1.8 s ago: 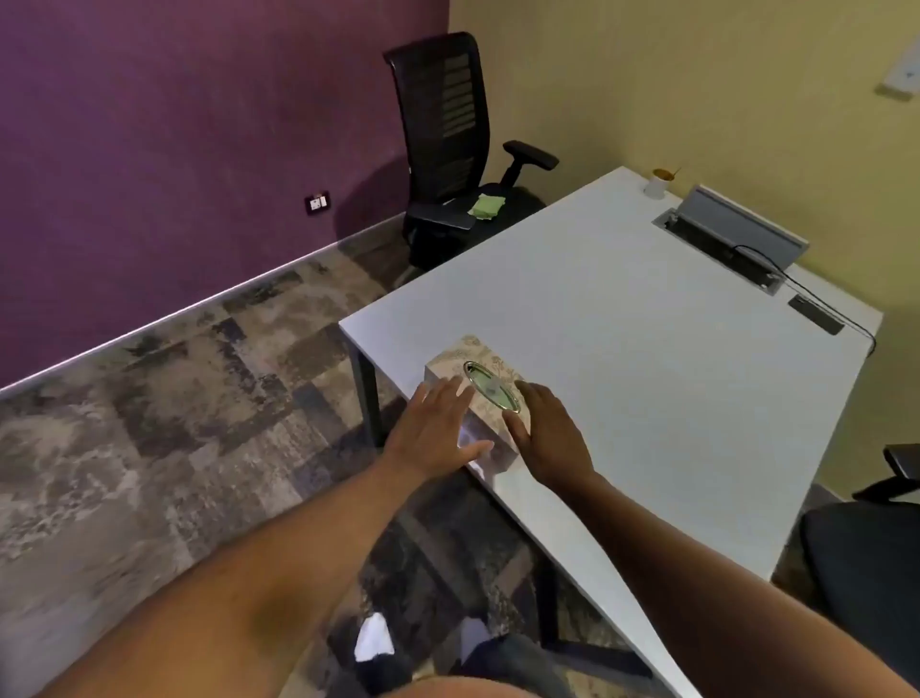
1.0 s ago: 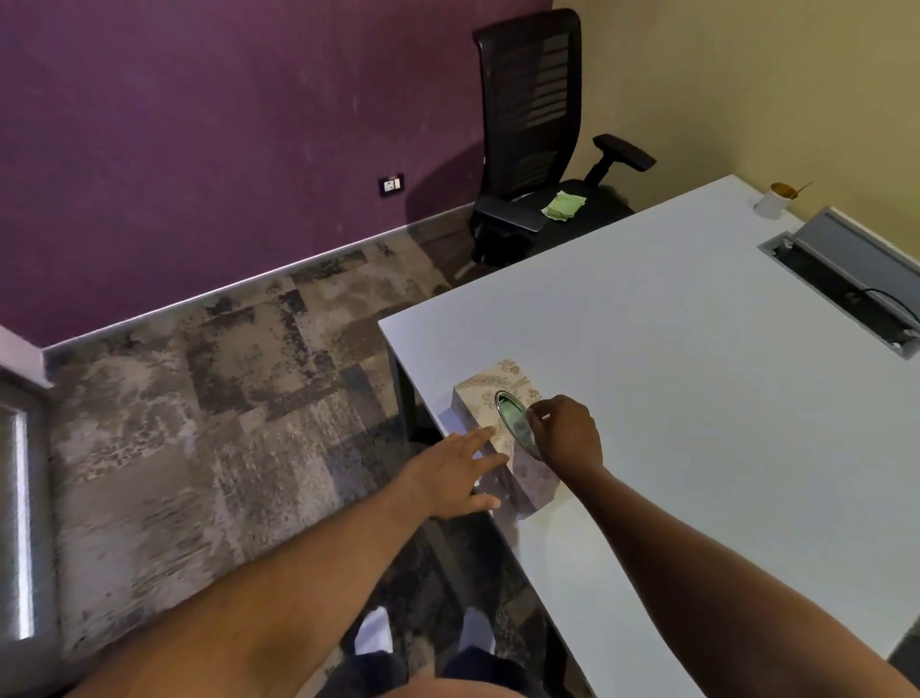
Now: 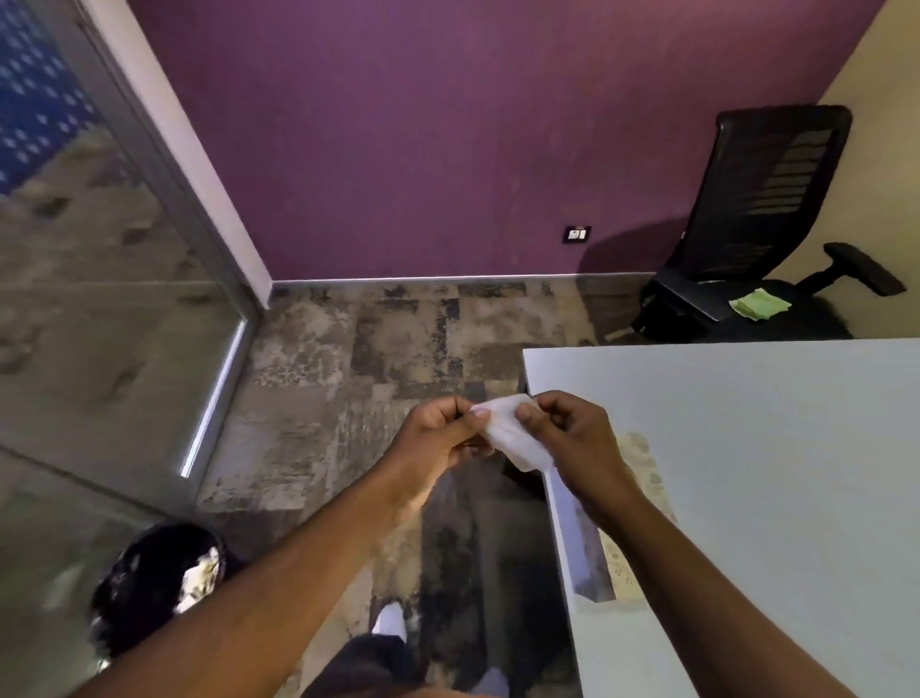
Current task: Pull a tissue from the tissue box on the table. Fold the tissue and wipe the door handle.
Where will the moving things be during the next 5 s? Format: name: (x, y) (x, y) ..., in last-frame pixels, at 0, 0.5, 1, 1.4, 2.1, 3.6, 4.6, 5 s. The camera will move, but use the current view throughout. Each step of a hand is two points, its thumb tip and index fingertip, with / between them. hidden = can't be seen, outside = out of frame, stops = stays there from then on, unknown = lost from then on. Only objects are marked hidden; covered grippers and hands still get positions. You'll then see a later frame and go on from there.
white paper tissue: (513, 430) (345, 396) (169, 361) (117, 337) (26, 298) outside outside outside
left hand: (484, 415)/(490, 427) (339, 365)/(344, 382) (115, 326)/(138, 358) (81, 360)/(66, 365) outside outside outside outside
right hand: (514, 405)/(511, 411) (379, 394)/(379, 389) (214, 342)/(204, 359) (108, 280)/(100, 289) (8, 255)/outside outside outside outside

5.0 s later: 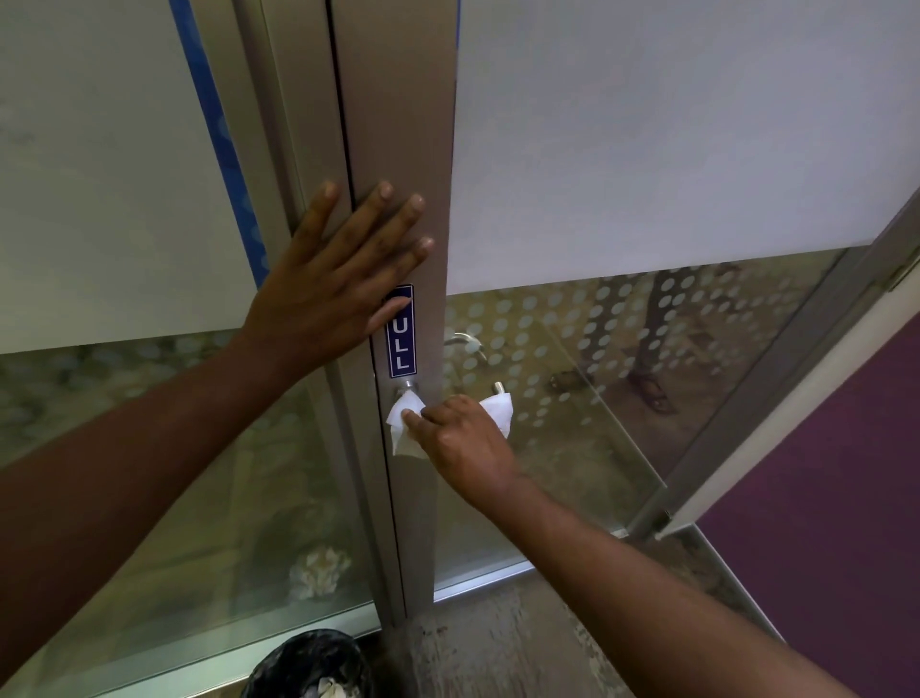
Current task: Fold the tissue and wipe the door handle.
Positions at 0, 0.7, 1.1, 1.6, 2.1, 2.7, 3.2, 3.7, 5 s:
white paper tissue: (443, 417) (443, 418) (471, 414) (473, 424) (459, 414) (455, 418) (485, 390) (492, 397) (438, 442)
right hand: (434, 437)/(416, 412) (447, 441)/(423, 418) (482, 428)/(476, 406) (434, 441)/(422, 427) (468, 433)/(460, 423) (441, 452)/(428, 428) (506, 391)/(496, 390) (507, 389)/(502, 411) (443, 436)/(438, 414)

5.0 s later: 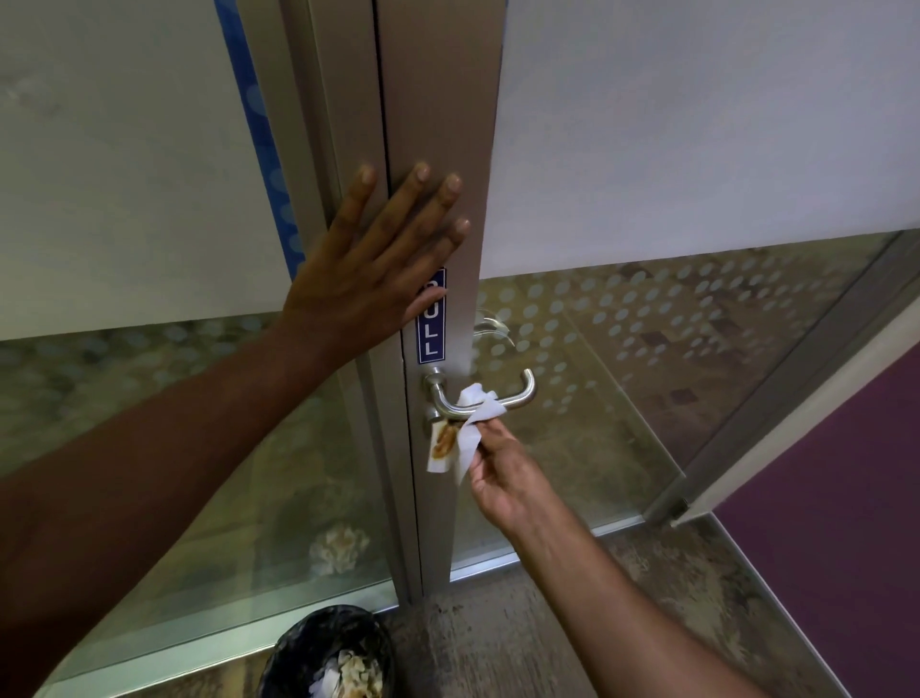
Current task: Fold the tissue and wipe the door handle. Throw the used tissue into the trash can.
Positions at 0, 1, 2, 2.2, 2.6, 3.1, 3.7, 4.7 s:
white paper tissue: (466, 429) (441, 479) (448, 493) (457, 490) (409, 531) (410, 528) (381, 543) (186, 680)
left hand: (440, 279)/(458, 203) (362, 467)/(409, 467) (413, 526)/(427, 499) (403, 529)/(421, 499) (401, 519)/(430, 499) (395, 520)/(419, 501) (386, 545)/(362, 521) (199, 692)/(143, 672)
right hand: (471, 423)/(465, 400) (458, 493)/(433, 470) (495, 491)/(465, 456) (515, 477)/(481, 443) (438, 543)/(408, 494) (434, 534)/(414, 502) (413, 536)/(402, 528) (214, 639)/(219, 622)

